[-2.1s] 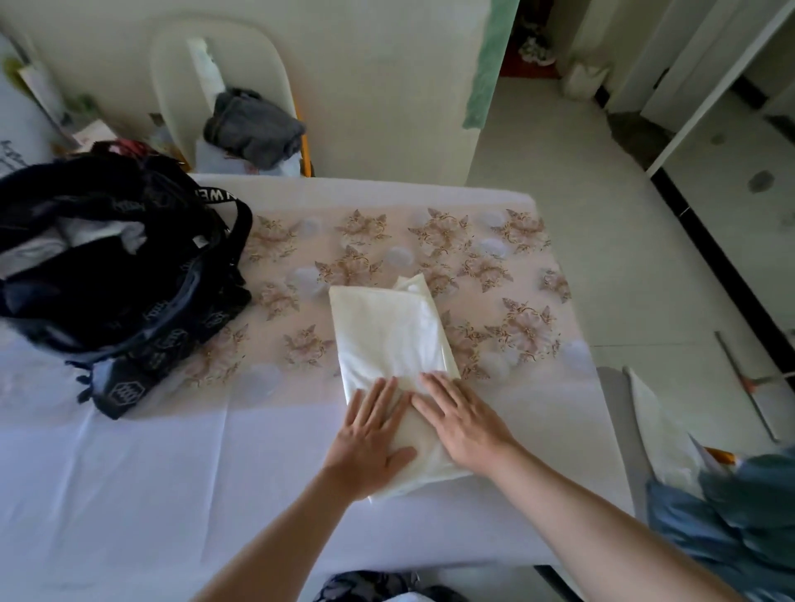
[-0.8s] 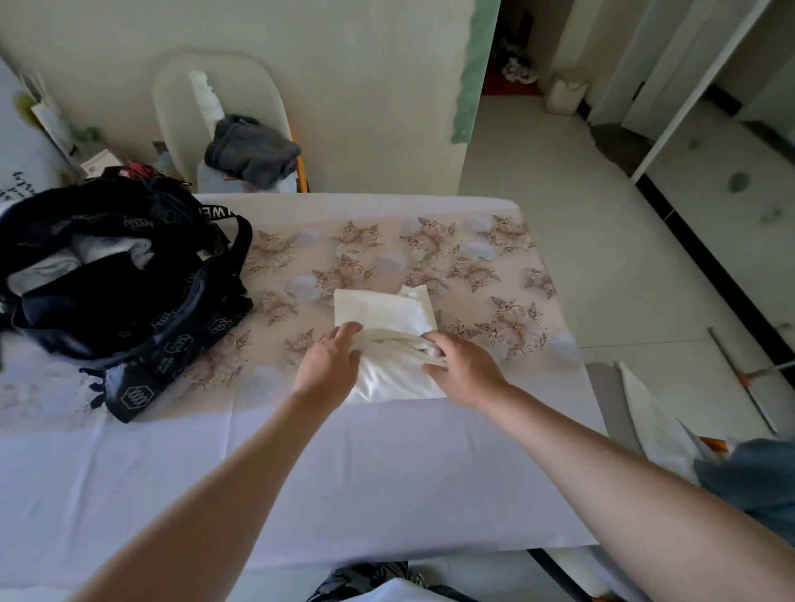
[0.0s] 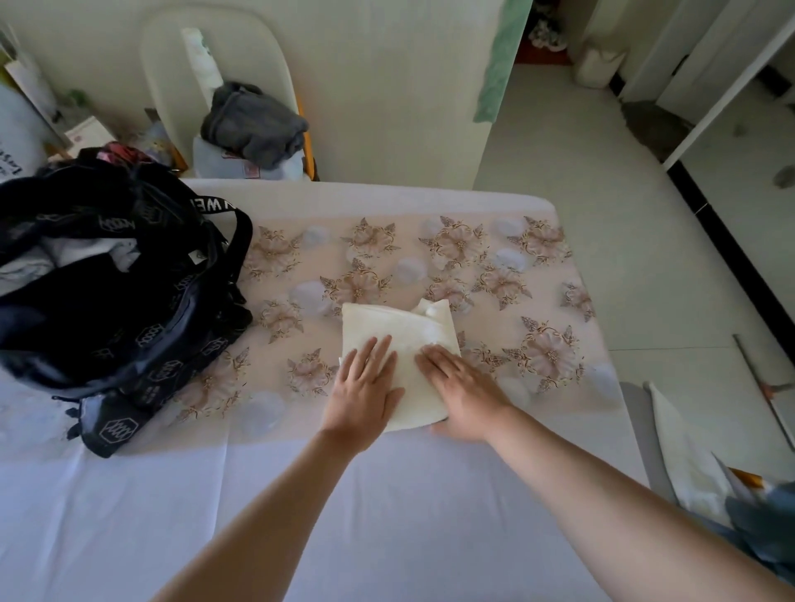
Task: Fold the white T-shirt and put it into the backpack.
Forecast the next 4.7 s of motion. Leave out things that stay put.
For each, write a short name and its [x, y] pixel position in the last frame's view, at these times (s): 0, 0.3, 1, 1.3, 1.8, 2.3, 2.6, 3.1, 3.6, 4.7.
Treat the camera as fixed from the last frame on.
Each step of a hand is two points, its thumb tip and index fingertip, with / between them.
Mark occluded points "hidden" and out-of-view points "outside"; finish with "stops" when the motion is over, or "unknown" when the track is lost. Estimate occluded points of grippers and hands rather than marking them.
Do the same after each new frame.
white T-shirt: [402, 362] [401, 356] [411, 377] [400, 380] [401, 379] [384, 408] [385, 452] [403, 477] [294, 413] [71, 316]
left hand: [405, 392]/[392, 358] [377, 410]/[384, 365] [404, 382]/[400, 347] [378, 370]/[358, 338] [385, 367]/[375, 351] [363, 427]/[365, 394] [371, 415]/[380, 395] [397, 524]/[389, 430] [259, 440]/[282, 382] [25, 296]/[42, 274]
right hand: [431, 432]/[426, 360] [425, 407]/[418, 355] [430, 362]/[420, 327] [434, 373]/[425, 343] [435, 386]/[432, 349] [406, 416]/[404, 394] [419, 469]/[407, 438] [429, 472]/[403, 416] [327, 411]/[291, 380] [66, 305]/[67, 293]

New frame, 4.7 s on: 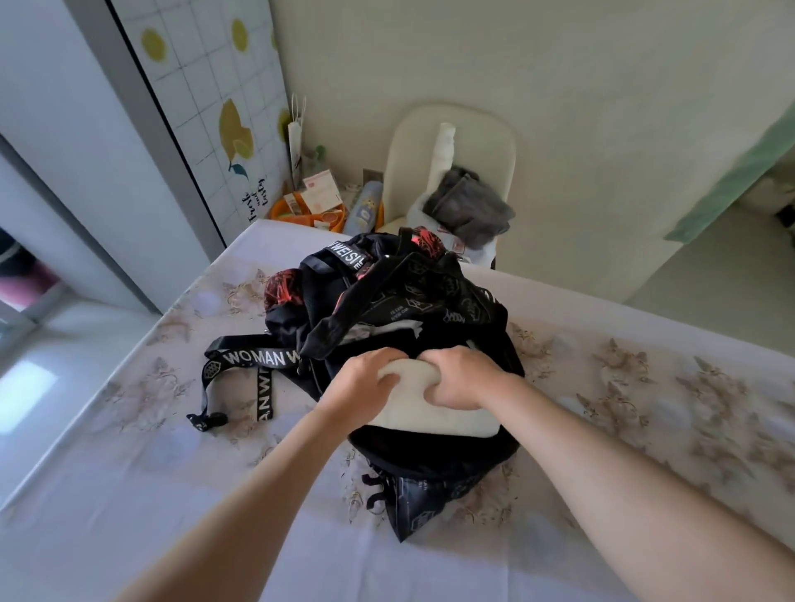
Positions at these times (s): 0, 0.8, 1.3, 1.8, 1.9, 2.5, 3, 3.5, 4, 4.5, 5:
white T-shirt: [425, 402] [490, 367] [458, 365] [455, 367] [455, 369] [452, 384] [456, 376] [456, 382] [459, 383] [440, 382] [440, 382]
black backpack: [404, 372] [405, 371] [400, 371] [402, 370] [401, 372] [408, 381] [400, 379] [397, 386] [401, 386] [386, 367] [386, 367]
left hand: [393, 373]/[408, 355] [410, 383]/[409, 341] [418, 376]/[417, 340] [452, 426]/[438, 418] [464, 433]/[441, 427] [439, 454]/[418, 452] [465, 420]/[475, 403] [370, 403]/[404, 363] [387, 398]/[384, 348] [567, 395]/[569, 378] outside
right hand: [428, 392]/[415, 375] [455, 373]/[457, 331] [453, 393]/[454, 344] [460, 415]/[462, 345] [462, 415]/[466, 349] [472, 422]/[465, 404] [476, 429]/[485, 435] [428, 423]/[421, 366] [429, 427]/[430, 366] [585, 422]/[579, 390] outside

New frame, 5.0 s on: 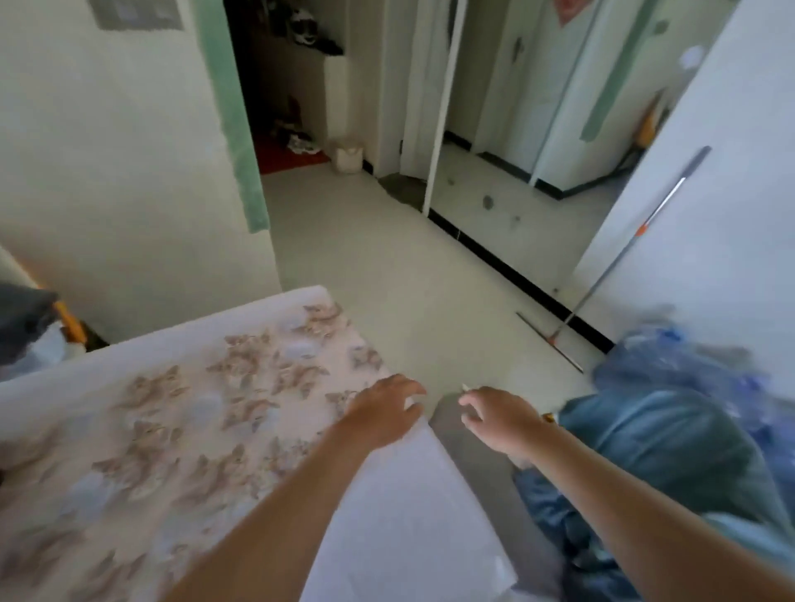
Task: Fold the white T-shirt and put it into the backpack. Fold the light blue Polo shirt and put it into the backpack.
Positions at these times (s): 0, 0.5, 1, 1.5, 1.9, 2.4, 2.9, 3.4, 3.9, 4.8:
light blue polo shirt: [665, 465] [665, 465] [690, 478] [676, 455] [596, 420] [455, 374] [265, 496] [305, 469] [270, 444] [260, 431]
left hand: [421, 402]/[427, 390] [707, 504]/[702, 484] [752, 531]/[742, 512] [715, 442]/[739, 388] [603, 357]/[639, 359] [420, 295]/[445, 282] [111, 495]/[150, 482] [187, 556]/[204, 507] [157, 406]/[177, 413] [167, 460]/[183, 432]
right hand: [464, 412]/[460, 404] [739, 549]/[732, 505] [794, 516]/[785, 516] [757, 421]/[742, 410] [632, 430]/[638, 387] [490, 309]/[480, 321] [258, 455]/[224, 455] [253, 549]/[235, 487] [254, 379]/[248, 384] [242, 338]/[238, 345]

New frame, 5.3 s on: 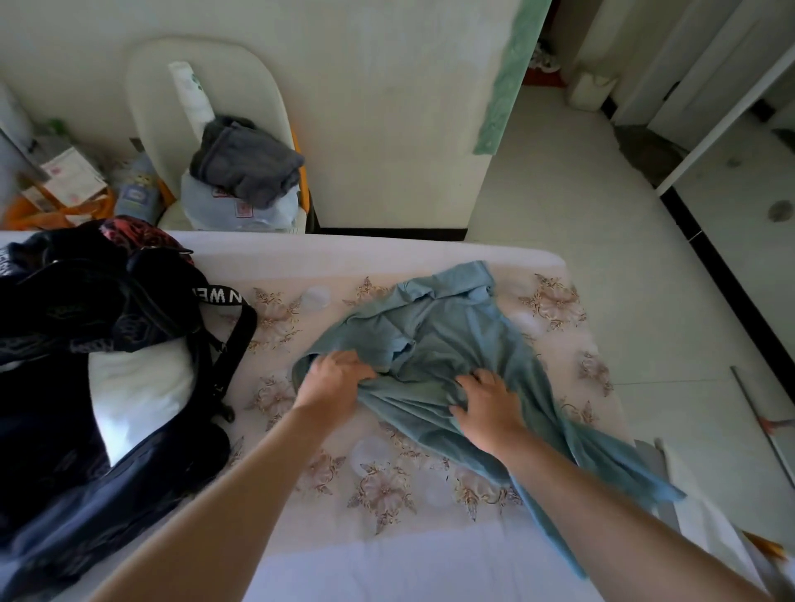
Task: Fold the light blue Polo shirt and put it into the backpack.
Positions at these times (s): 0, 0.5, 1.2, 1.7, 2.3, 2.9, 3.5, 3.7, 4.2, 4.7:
light blue polo shirt: [445, 366] [405, 388] [402, 383] [392, 385] [390, 402] [381, 413] [349, 426] [346, 438] [374, 450] [400, 517]
left hand: [344, 379]/[375, 368] [364, 425]/[370, 433] [312, 368]/[322, 376] [365, 457]/[393, 435] [317, 403]/[326, 390] [332, 478]/[360, 472] [319, 556]/[340, 492] [284, 534]/[325, 501] outside/[385, 514] outside
right hand: [451, 405]/[458, 375] [476, 383]/[457, 356] [438, 440]/[428, 366] [450, 456]/[396, 427] [513, 411]/[496, 409] [445, 481]/[436, 482] [401, 551]/[395, 542] [415, 532]/[409, 533] [472, 591]/[458, 526] outside

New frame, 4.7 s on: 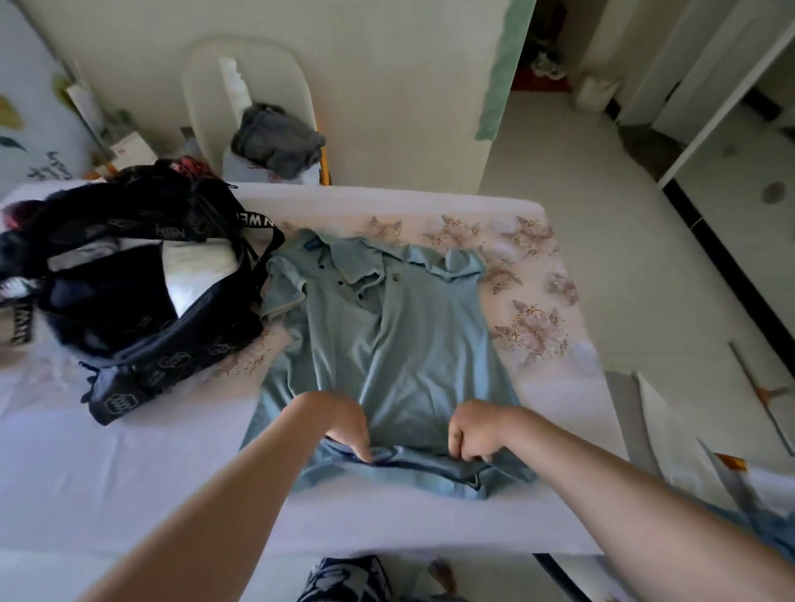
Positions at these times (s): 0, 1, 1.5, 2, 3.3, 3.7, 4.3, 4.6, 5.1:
light blue polo shirt: [391, 360] [414, 351] [418, 331] [426, 314] [410, 309] [392, 324] [407, 312] [404, 306] [403, 300]
left hand: [369, 458]/[355, 451] [455, 303]/[456, 296] [390, 247]/[363, 233] [398, 201]/[392, 191] [354, 251]/[349, 228] [302, 256]/[301, 244] [464, 276]/[466, 250] [468, 287]/[466, 248] [483, 264]/[488, 237]
right hand: [474, 446]/[456, 457] [491, 299]/[497, 307] [465, 260]/[467, 264] [494, 237]/[487, 225] [412, 237]/[403, 219] [372, 268]/[363, 243] [516, 265]/[525, 266] [537, 230]/[555, 237] [531, 252]/[533, 254]

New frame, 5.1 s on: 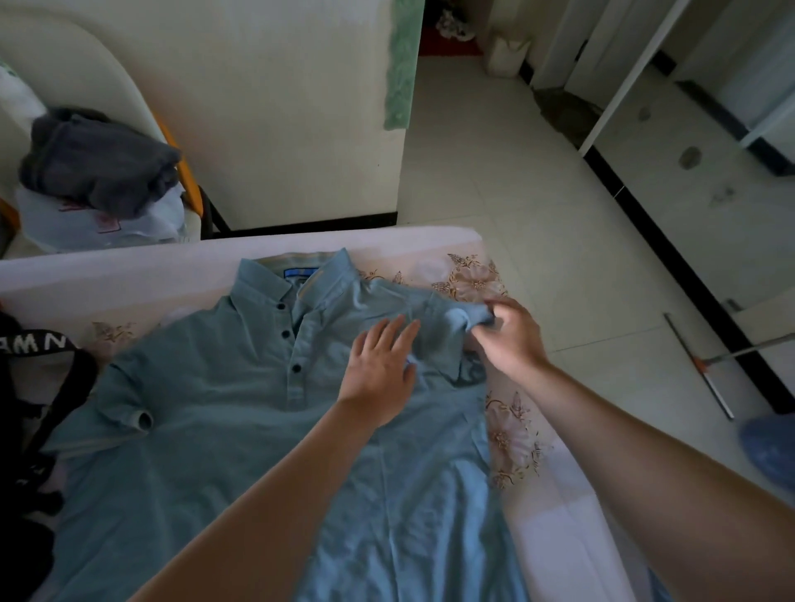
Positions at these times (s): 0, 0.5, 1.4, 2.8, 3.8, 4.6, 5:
light blue polo shirt: [298, 447] [298, 434] [317, 470] outside [315, 503] [318, 404] [343, 482]
left hand: [413, 359]/[413, 315] [454, 297]/[465, 292] [383, 422]/[366, 372] outside [283, 570]/[283, 538] [305, 510]/[310, 482] outside/[347, 590]
right hand: [475, 325]/[478, 324] [512, 277]/[528, 287] [404, 420]/[403, 378] outside [466, 474]/[468, 483] [404, 502]/[379, 471] [462, 568]/[404, 507]

